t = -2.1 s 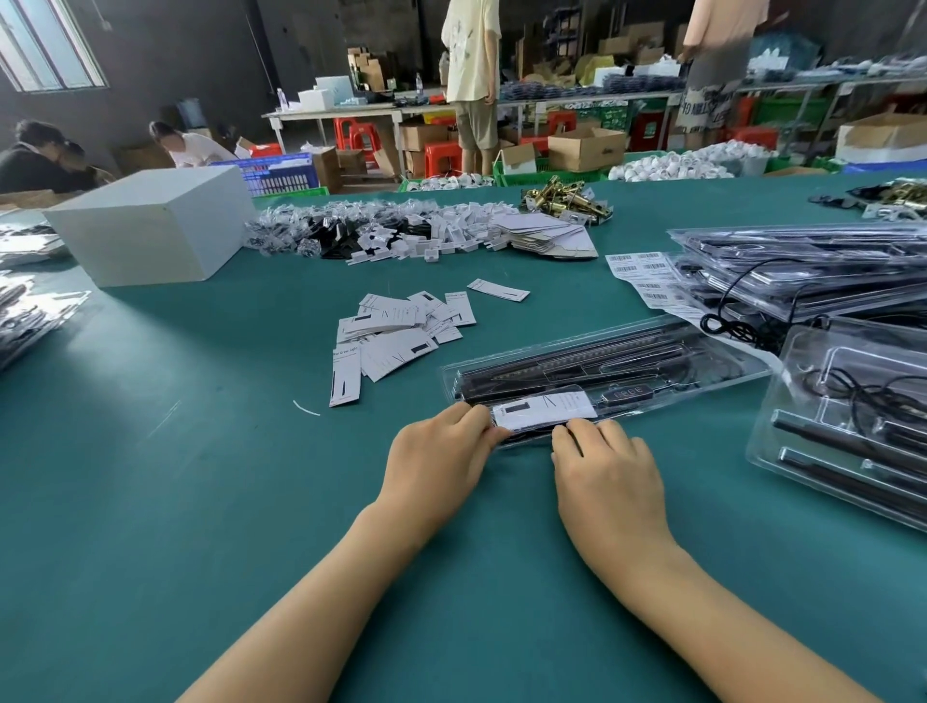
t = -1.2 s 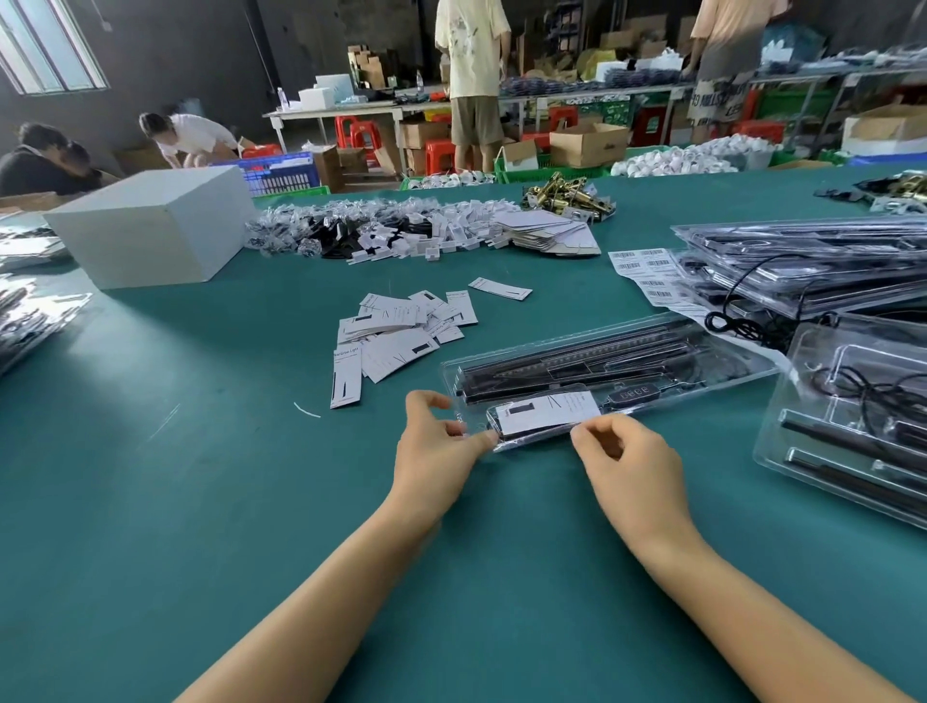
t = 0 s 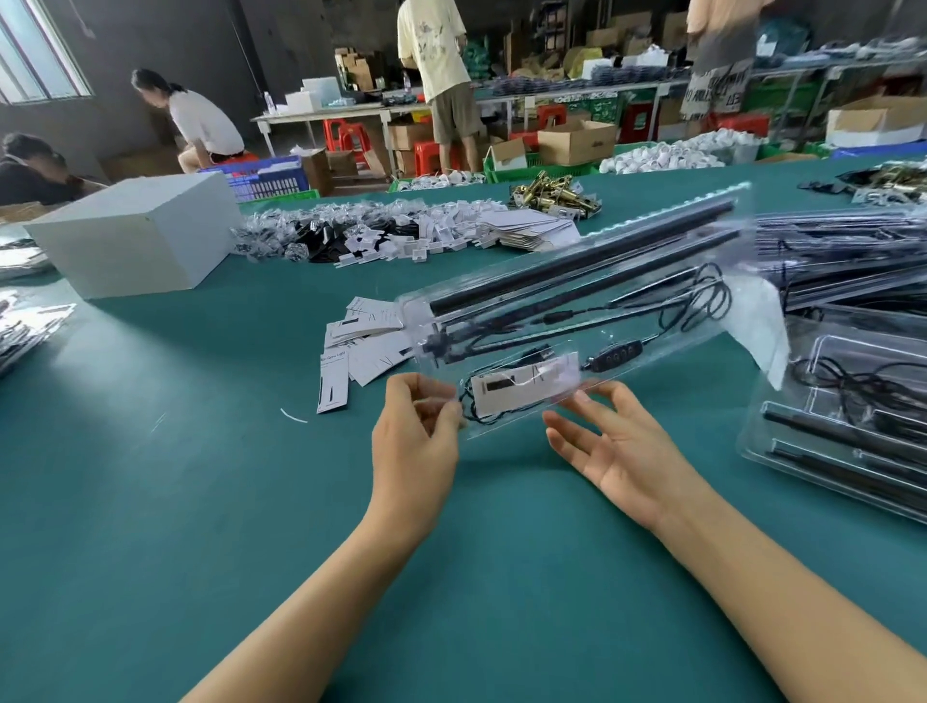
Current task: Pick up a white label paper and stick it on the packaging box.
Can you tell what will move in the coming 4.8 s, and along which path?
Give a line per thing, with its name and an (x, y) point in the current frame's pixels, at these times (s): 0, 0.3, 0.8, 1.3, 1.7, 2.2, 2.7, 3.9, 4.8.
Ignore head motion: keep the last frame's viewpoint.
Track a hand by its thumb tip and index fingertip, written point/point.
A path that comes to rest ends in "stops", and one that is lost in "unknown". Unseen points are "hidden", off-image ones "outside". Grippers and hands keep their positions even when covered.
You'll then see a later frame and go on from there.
clear plastic package with black rods: (587, 307) (593, 282) (601, 292) (545, 373) (518, 331) (609, 266) (587, 342) (514, 390) (563, 410)
white paper label: (526, 384) (521, 386) (529, 385) (495, 398) (501, 335) (680, 271) (661, 356) hidden hidden
left hand: (448, 405)/(444, 396) (444, 417)/(432, 417) (459, 412)/(450, 408) (426, 412)/(405, 406) (394, 365)/(419, 393) (405, 366)/(438, 362) (427, 389)/(424, 363) (356, 384)/(357, 419) (367, 389)/(366, 387)
right hand: (572, 394)/(578, 391) (572, 389)/(579, 380) (582, 382)/(588, 378) (582, 419)/(619, 344) (597, 376)/(599, 332) (620, 258)/(593, 281) (600, 341)/(571, 369) (665, 363)/(698, 382) (585, 393)/(601, 365)

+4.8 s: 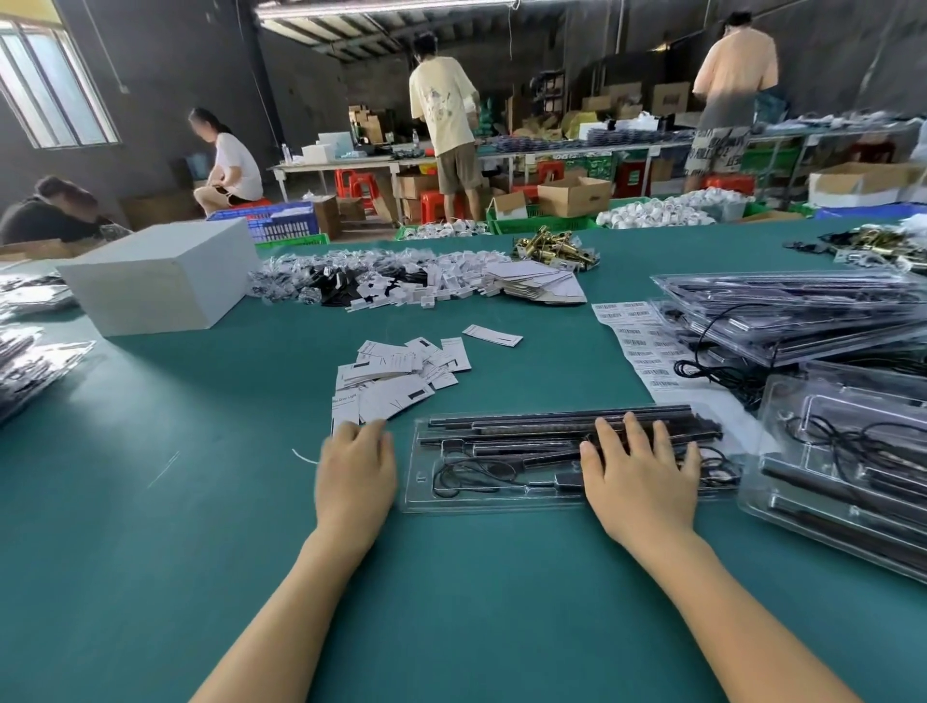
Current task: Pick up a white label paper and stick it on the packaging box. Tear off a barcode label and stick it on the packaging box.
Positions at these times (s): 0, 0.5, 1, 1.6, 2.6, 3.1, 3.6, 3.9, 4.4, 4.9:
barcode sticker sheet: (669, 370) (669, 370) (663, 357) (582, 370) (530, 432) (524, 438) (516, 443) (516, 445) (519, 444) (539, 470)
left hand: (378, 431)/(377, 429) (362, 434)/(345, 443) (488, 466)/(489, 427) (478, 467)/(494, 437) (522, 478)/(523, 462) (506, 472)/(520, 451) (499, 469)/(491, 458) (505, 472)/(499, 463) (501, 473)/(505, 458) (495, 477)/(522, 457)
right hand: (588, 440)/(602, 413) (599, 428)/(603, 426) (619, 385)/(659, 377) (597, 389)/(632, 382) (557, 423)/(560, 398) (515, 454)/(513, 440) (513, 457)/(517, 447) (518, 455)/(521, 452) (520, 461)/(521, 453) (551, 415)/(551, 420)

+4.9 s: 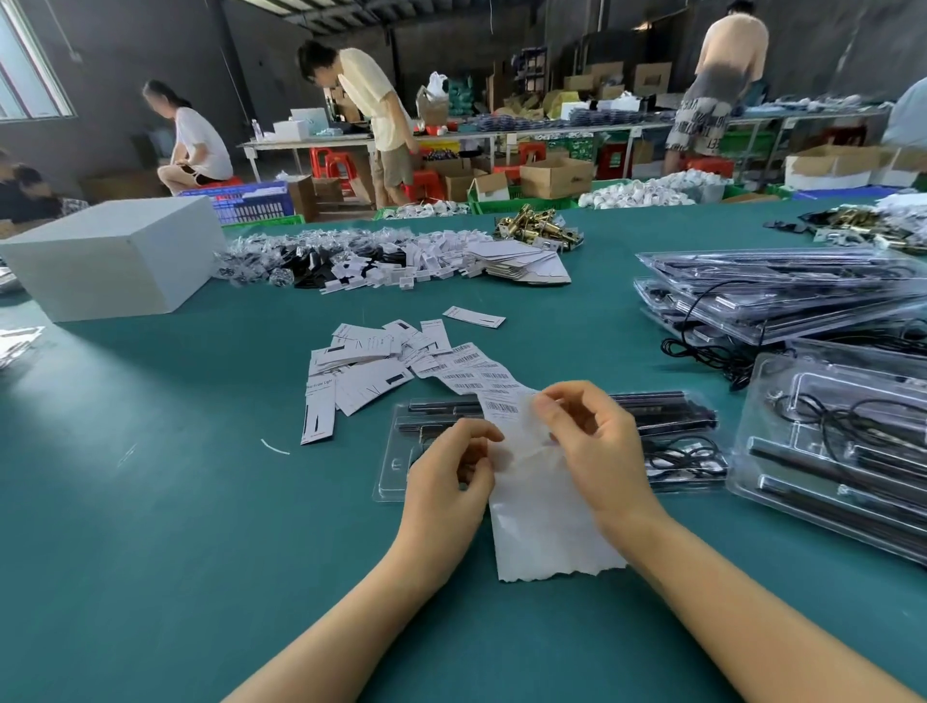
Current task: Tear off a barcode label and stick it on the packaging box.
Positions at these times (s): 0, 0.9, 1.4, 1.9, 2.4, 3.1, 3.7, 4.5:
barcode sticker sheet: (524, 457) (363, 374) (381, 369) (430, 377) (478, 400) (430, 374) (368, 366) (374, 369)
small barcode sticker: (542, 409) (561, 381) (545, 396) (536, 394) (491, 405) (525, 404) (443, 442) (447, 455)
left hand: (478, 464)/(506, 443) (312, 426)/(310, 391) (355, 416)/(367, 393) (403, 416)/(414, 402) (478, 427)/(478, 436) (413, 410)/(422, 388) (418, 426)/(382, 381) (422, 428)/(389, 382)
right hand: (536, 399)/(537, 403) (568, 391)/(572, 377) (554, 397)/(545, 389) (527, 408)/(535, 407) (492, 421)/(496, 421) (535, 402)/(546, 391) (459, 429)/(467, 421) (468, 441)/(468, 437)

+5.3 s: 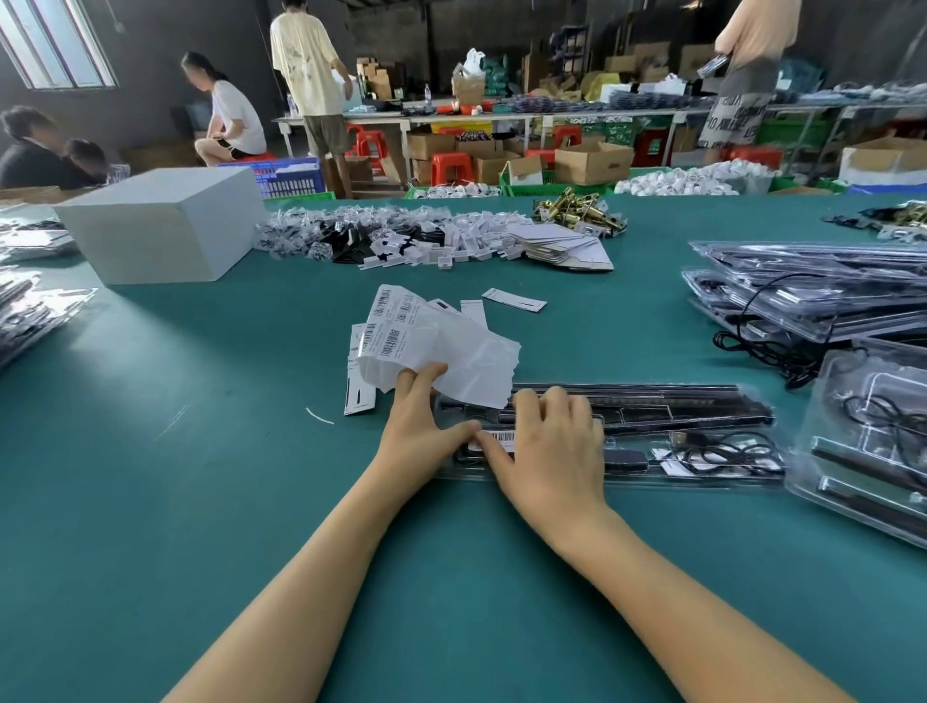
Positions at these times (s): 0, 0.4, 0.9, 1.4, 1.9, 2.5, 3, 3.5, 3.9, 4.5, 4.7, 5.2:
clear plastic package with black rods: (603, 433) (603, 433) (603, 433) (603, 433) (626, 373) (860, 281) (551, 246) (524, 274) (535, 273) stops
white paper label: (691, 462) (691, 462) (691, 462) (691, 462) (705, 412) (722, 352) (462, 268) (454, 285) (468, 296) stops
barcode sticker sheet: (435, 348) (433, 345) (443, 342) (401, 351) (407, 336) (544, 431) (530, 415) (520, 409) (518, 407) (592, 401) (711, 318) (750, 384)
small barcode sticker: (497, 439) (495, 440) (495, 437) (495, 437) (522, 357) hidden hidden hidden hidden hidden hidden hidden
left hand: (476, 423)/(451, 365) (491, 434)/(450, 361) (442, 413)/(439, 362) (407, 405)/(399, 375) (414, 377)/(417, 370) (495, 437)/(515, 440) (486, 426)/(503, 427) (474, 422)/(494, 424) (472, 423)/(493, 425) (491, 435)/(508, 439) stops
right hand: (481, 434)/(526, 419) (519, 413)/(544, 407) (544, 412)/(546, 399) (482, 492)/(521, 390) (557, 376)/(553, 327) outside (608, 257)/(597, 278) (551, 295)/(540, 307) (545, 316)/(536, 321) (622, 353)/(635, 365) (739, 356)/(726, 339) (667, 409)/(725, 421)

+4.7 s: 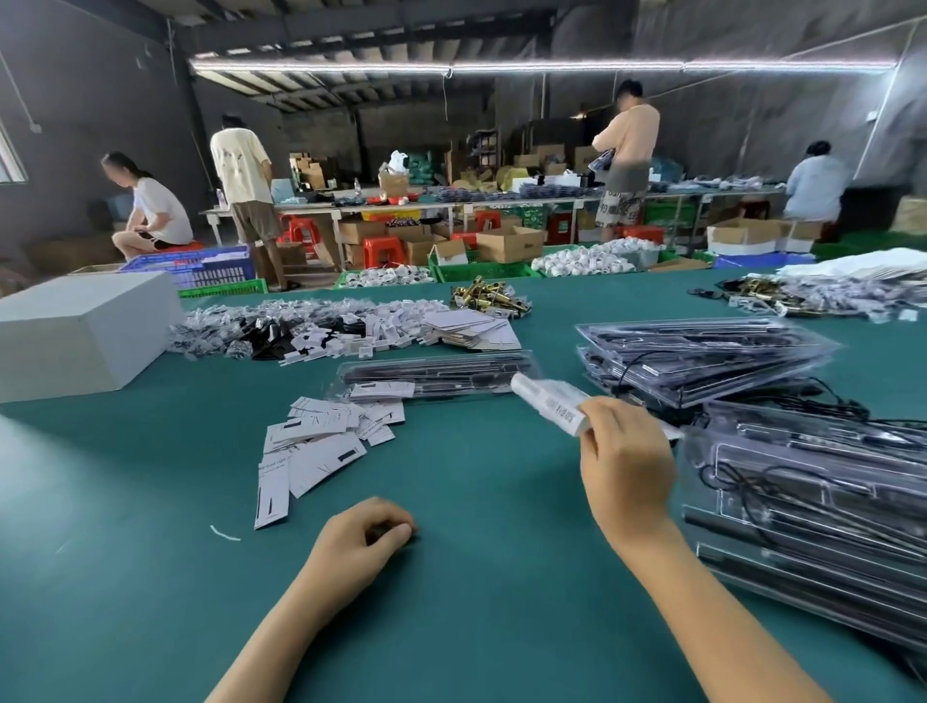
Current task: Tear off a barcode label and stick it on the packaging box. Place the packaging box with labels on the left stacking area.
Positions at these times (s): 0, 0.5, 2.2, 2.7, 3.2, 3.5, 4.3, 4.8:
barcode sticker sheet: (572, 406) (625, 454) hidden (625, 467) stops
clear plastic package with black rods: (814, 507) (814, 507) (776, 456) (530, 416) (456, 394) (484, 412) (490, 411) (410, 367)
black USB cable with inline switch: (765, 493) (765, 493) (664, 403) (454, 410) (366, 437) (374, 452) (360, 457) (321, 445)
left hand: (405, 529)/(416, 536) (404, 527)/(417, 536) (413, 514)/(423, 507) outside/(485, 680) (367, 525)/(382, 454) (339, 521)/(381, 457) (342, 518)/(360, 483) (335, 506)/(363, 463)
right hand: (606, 433)/(591, 421) (564, 483)/(617, 487) (436, 374)/(513, 407) (258, 441)/(319, 454) (500, 417)/(500, 430) (651, 385)/(693, 350) (691, 338)/(699, 337) (495, 463)/(451, 405)

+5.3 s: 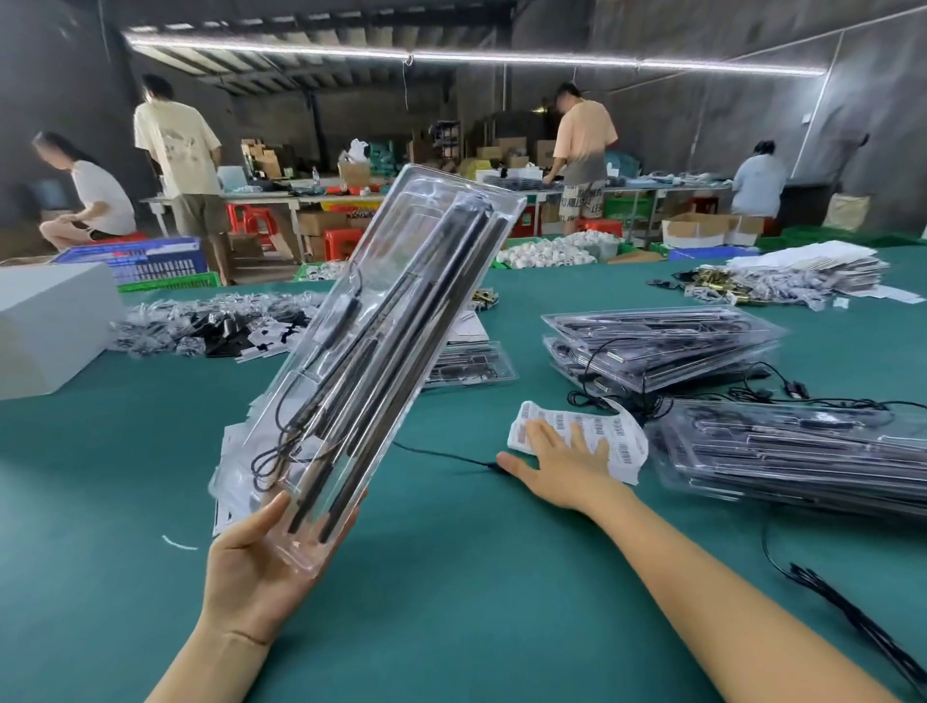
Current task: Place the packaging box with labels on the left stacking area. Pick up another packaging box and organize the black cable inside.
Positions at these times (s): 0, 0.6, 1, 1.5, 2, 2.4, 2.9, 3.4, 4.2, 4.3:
barcode sticker sheet: (579, 438) (576, 413) (572, 414) (566, 440) stops
clear plastic package with black rods: (377, 365) (391, 371) (409, 385) (448, 432) (475, 477) (411, 491) (373, 450) (438, 432) (484, 442) (483, 442)
black USB cable with inline switch: (287, 446) (300, 445) (318, 437) (370, 457) (462, 557) (456, 540) (452, 479) (338, 479) (292, 469) (325, 478)
left hand: (297, 500)/(317, 446) (302, 500)/(324, 445) (330, 504)/(336, 441) (378, 538)/(377, 459) (376, 496)/(396, 484) (366, 510)/(359, 486) (345, 487)/(342, 482) (277, 464)/(314, 467) (293, 465)/(300, 473) (323, 474)/(327, 485)
right hand: (499, 452)/(525, 418) (520, 411)/(557, 428) (539, 419)/(564, 428) (461, 463)/(465, 449) (504, 449)/(495, 411) (540, 430)/(491, 460) (498, 486)/(508, 414) (560, 453)/(559, 398) (588, 441)/(619, 460) (592, 449)/(632, 457)

